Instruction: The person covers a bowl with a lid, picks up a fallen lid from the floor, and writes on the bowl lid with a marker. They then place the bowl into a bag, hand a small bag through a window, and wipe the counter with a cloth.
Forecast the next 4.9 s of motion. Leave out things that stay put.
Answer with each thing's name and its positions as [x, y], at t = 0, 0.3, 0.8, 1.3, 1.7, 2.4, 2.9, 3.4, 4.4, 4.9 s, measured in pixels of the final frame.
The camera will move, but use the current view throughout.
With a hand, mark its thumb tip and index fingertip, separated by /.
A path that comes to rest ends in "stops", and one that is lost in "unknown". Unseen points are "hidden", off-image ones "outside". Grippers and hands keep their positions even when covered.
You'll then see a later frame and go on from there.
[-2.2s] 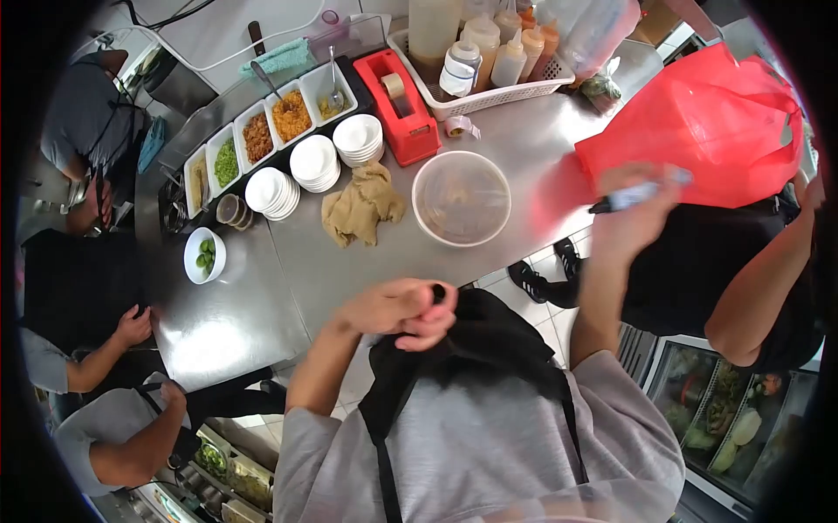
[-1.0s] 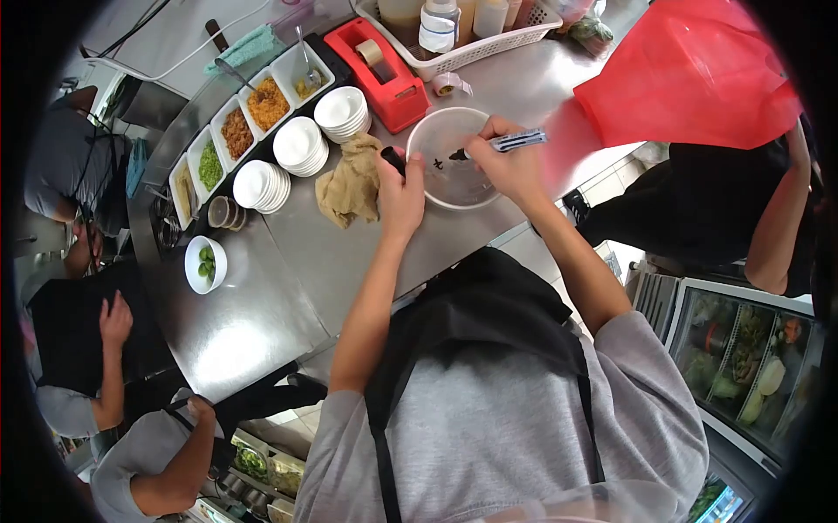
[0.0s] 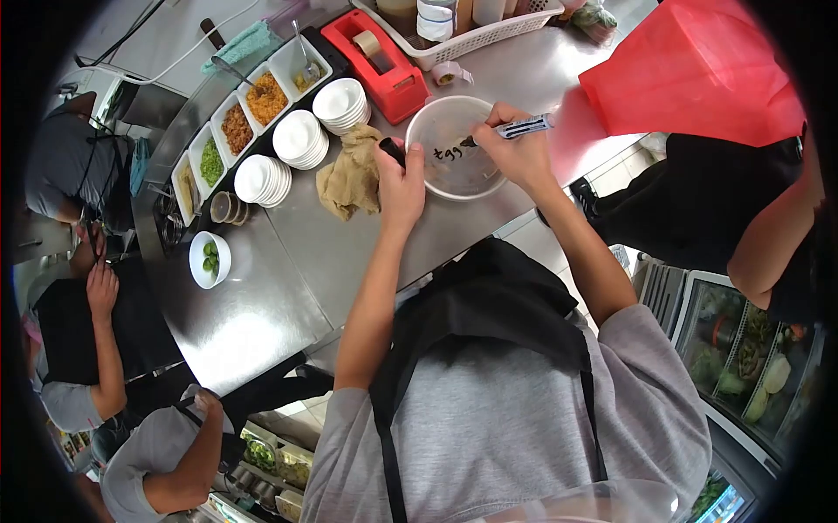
marker pen: [511, 131] [512, 133] [526, 134] [536, 136] [541, 130] [517, 120] outside [350, 23] stops
black marker cap: [392, 149] [391, 149] [391, 150] [392, 149] [392, 150] [438, 160] hidden hidden hidden hidden
red tote bag: [697, 76] [697, 76] [697, 76] [697, 76] [697, 76] [697, 76] [697, 76] [697, 76] [695, 64] [695, 46]
left hand: [416, 144]/[401, 146] [416, 145]/[402, 147] [417, 145]/[401, 148] [416, 144]/[401, 147] [417, 144]/[400, 147] [442, 177]/[440, 137] [409, 150]/[375, 131] [413, 161]/[417, 155] unknown
right hand: [475, 132]/[493, 141] [479, 132]/[493, 141] [495, 132]/[509, 142] [503, 129]/[518, 141] [510, 122]/[525, 137] [487, 132]/[486, 126] [341, 19]/[361, 11] [500, 124]/[496, 113] unknown

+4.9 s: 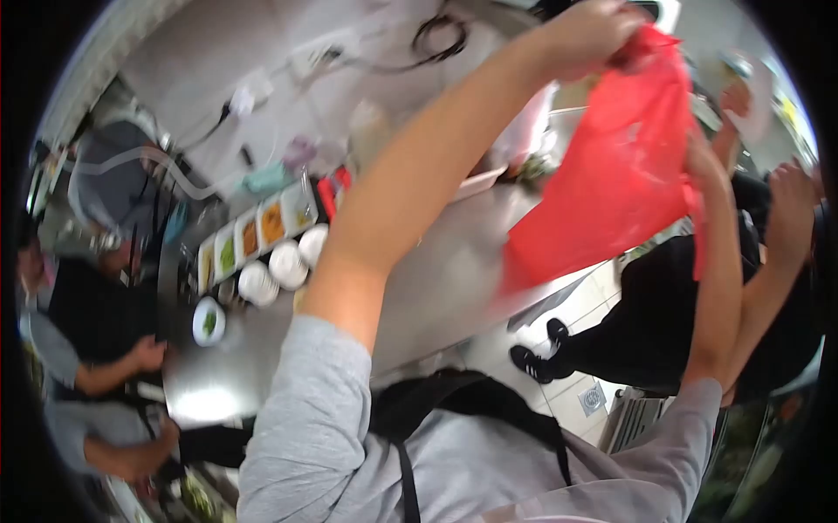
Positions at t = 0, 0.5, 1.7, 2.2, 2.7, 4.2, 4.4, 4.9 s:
red tote bag: [613, 177] [580, 54] stops
tan wiping cloth: [328, 299] [328, 299] [181, 396] [193, 319] [181, 275] [339, 323] [418, 314] [525, 246]
curled pink tape strip: [404, 234] [404, 234] hidden hidden hidden [425, 457] [451, 456] hidden
left hand: [639, 23]/[646, 32] [310, 264]/[318, 263] [168, 380]/[160, 384] [186, 318]/[181, 308] [175, 263]/[167, 259] [339, 355]/[342, 330] [421, 349]/[433, 325] [554, 266]/[559, 242]
right hand: [669, 116]/[660, 128] [545, 238]/[541, 219] [396, 251]/[396, 244] [396, 254]/[400, 247] [389, 261]/[393, 256] [437, 448]/[428, 442] [465, 451]/[458, 446] [572, 396]/[561, 400]

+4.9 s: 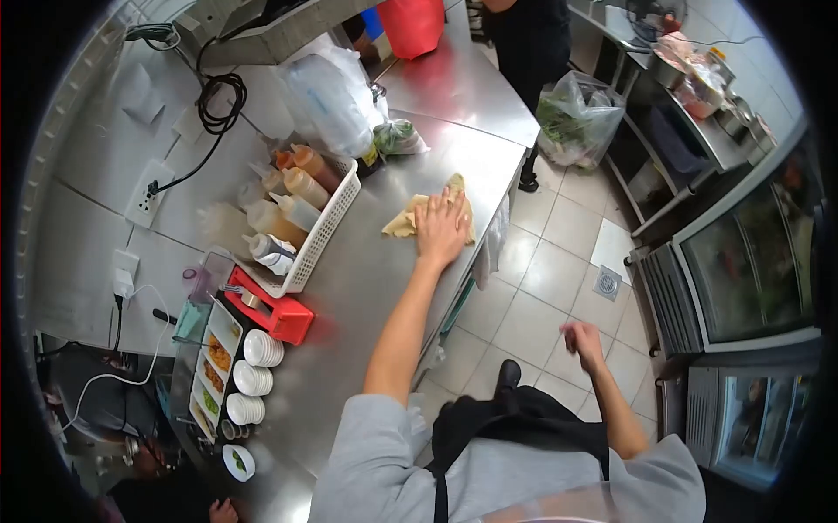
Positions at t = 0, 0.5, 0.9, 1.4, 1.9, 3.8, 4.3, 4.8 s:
tan wiping cloth: [432, 213] [374, 200] [423, 142] [453, 92] [449, 90] [438, 187] [436, 208] [487, 76]
small clear bag of limes: [398, 137] [389, 135] [440, 81] [444, 21] [429, 14] hidden hidden hidden
left hand: [460, 218]/[450, 191] [399, 190]/[366, 184] [452, 135]/[424, 124] [476, 92]/[447, 84] [471, 90]/[444, 84] [454, 179]/[422, 188] [476, 198]/[457, 195] [513, 85]/[496, 67]
right hand: [570, 322]/[563, 332] [404, 140]/[400, 115] [456, 73]/[451, 75] [456, 19]/[456, 17] [446, 11]/[440, 9] outside [627, 178]/[630, 182] [555, 97]/[556, 101]

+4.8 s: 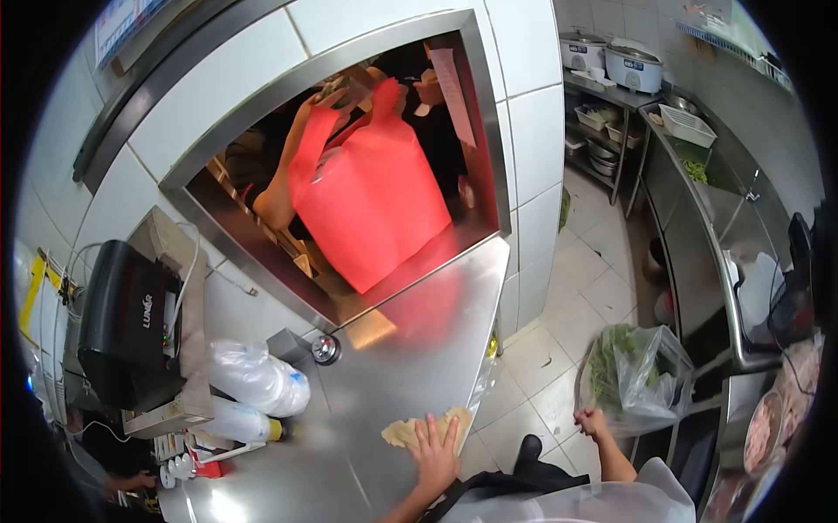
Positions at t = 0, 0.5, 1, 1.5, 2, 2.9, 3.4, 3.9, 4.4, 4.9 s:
tan wiping cloth: [429, 430] [482, 270] [548, 287] [608, 221] [682, 220] [520, 385] [339, 436] [271, 491] outside outside
left hand: [458, 453]/[456, 421] [505, 281]/[491, 255] [543, 282]/[546, 278] [613, 202]/[606, 218] [675, 219]/[681, 222] [613, 367]/[578, 365] [585, 509]/[570, 496] outside outside outside
right hand: [577, 415]/[575, 419] [589, 409]/[590, 418] [655, 282]/[653, 300] [701, 326]/[693, 329] [688, 220]/[674, 225] [515, 372]/[513, 391] [336, 461]/[329, 444] [268, 497]/[264, 493] outside outside

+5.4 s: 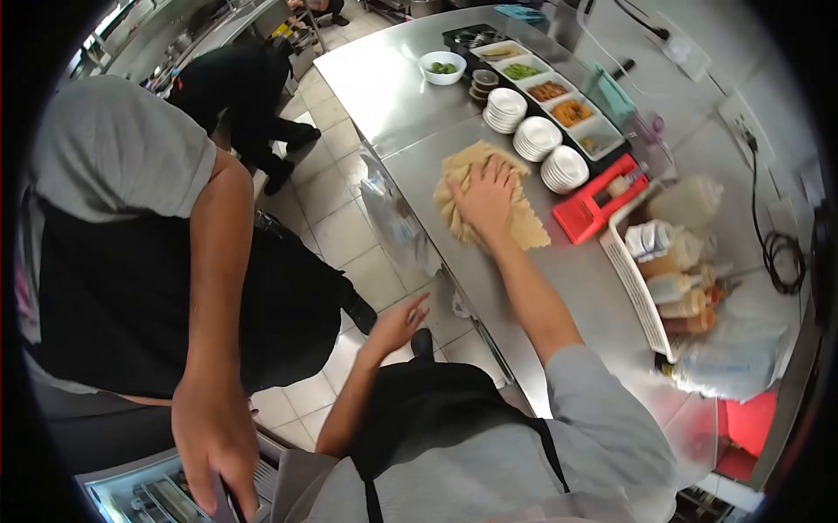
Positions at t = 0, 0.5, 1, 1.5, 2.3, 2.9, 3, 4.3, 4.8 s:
tan wiping cloth: [487, 196] [442, 135] [429, 99] [370, 38] [473, 17] [442, 10] [422, 19] [365, 52] [438, 48]
white bowl of limes: [443, 68] [443, 68] [427, 62] [303, 43] [330, 29] [334, 22] [332, 20] [315, 31] [316, 36]
left hand: [427, 312]/[426, 295] [391, 94]/[398, 100] [408, 56]/[406, 60] [289, 43]/[290, 48] [320, 26]/[319, 31] [324, 20]/[325, 25] [322, 18]/[322, 23] [307, 26]/[308, 32] [307, 31]/[305, 38]
right hand: [448, 185]/[474, 165] [413, 128]/[436, 111] [407, 92]/[437, 85] [354, 32]/[361, 32] [488, 12]/[494, 5] [432, 3]/[442, 4] [406, 11]/[416, 13] [364, 53]/[367, 46] [429, 46]/[443, 43]

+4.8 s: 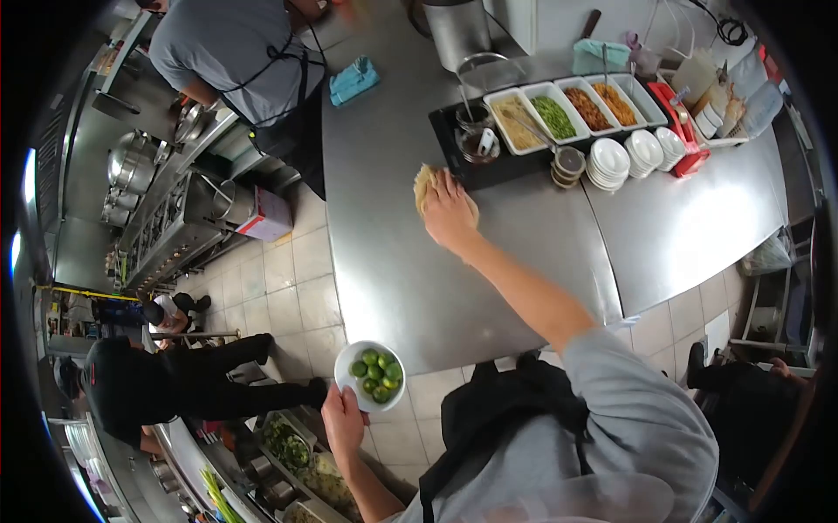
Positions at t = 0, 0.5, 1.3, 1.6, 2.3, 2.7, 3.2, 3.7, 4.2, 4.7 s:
tan wiping cloth: [440, 196] [430, 107] [359, 247] [437, 165] [706, 242] [682, 245] [746, 211] [759, 169] [774, 152] [764, 110]
white bowl of limes: [371, 377] [308, 354] [293, 284] [365, 224] [438, 196] [438, 196] [438, 196] [438, 196] hidden hidden
left hand: [346, 388]/[356, 393] [293, 370]/[301, 369] [274, 294]/[283, 298] [339, 233]/[347, 240] [411, 204]/[410, 210] [598, 282]/[586, 271] [716, 218]/[699, 209] [754, 205]/[744, 207] [771, 179]/[764, 183] [776, 164]/[772, 169]
right hand: [430, 208]/[431, 186] [418, 105]/[437, 94] [335, 269]/[330, 248] [416, 178]/[430, 160] [701, 246]/[713, 235] [671, 265]/[685, 239] [739, 224]/[744, 209] [755, 167]/[758, 162] [768, 142]/[770, 139] [761, 105]/[763, 104]

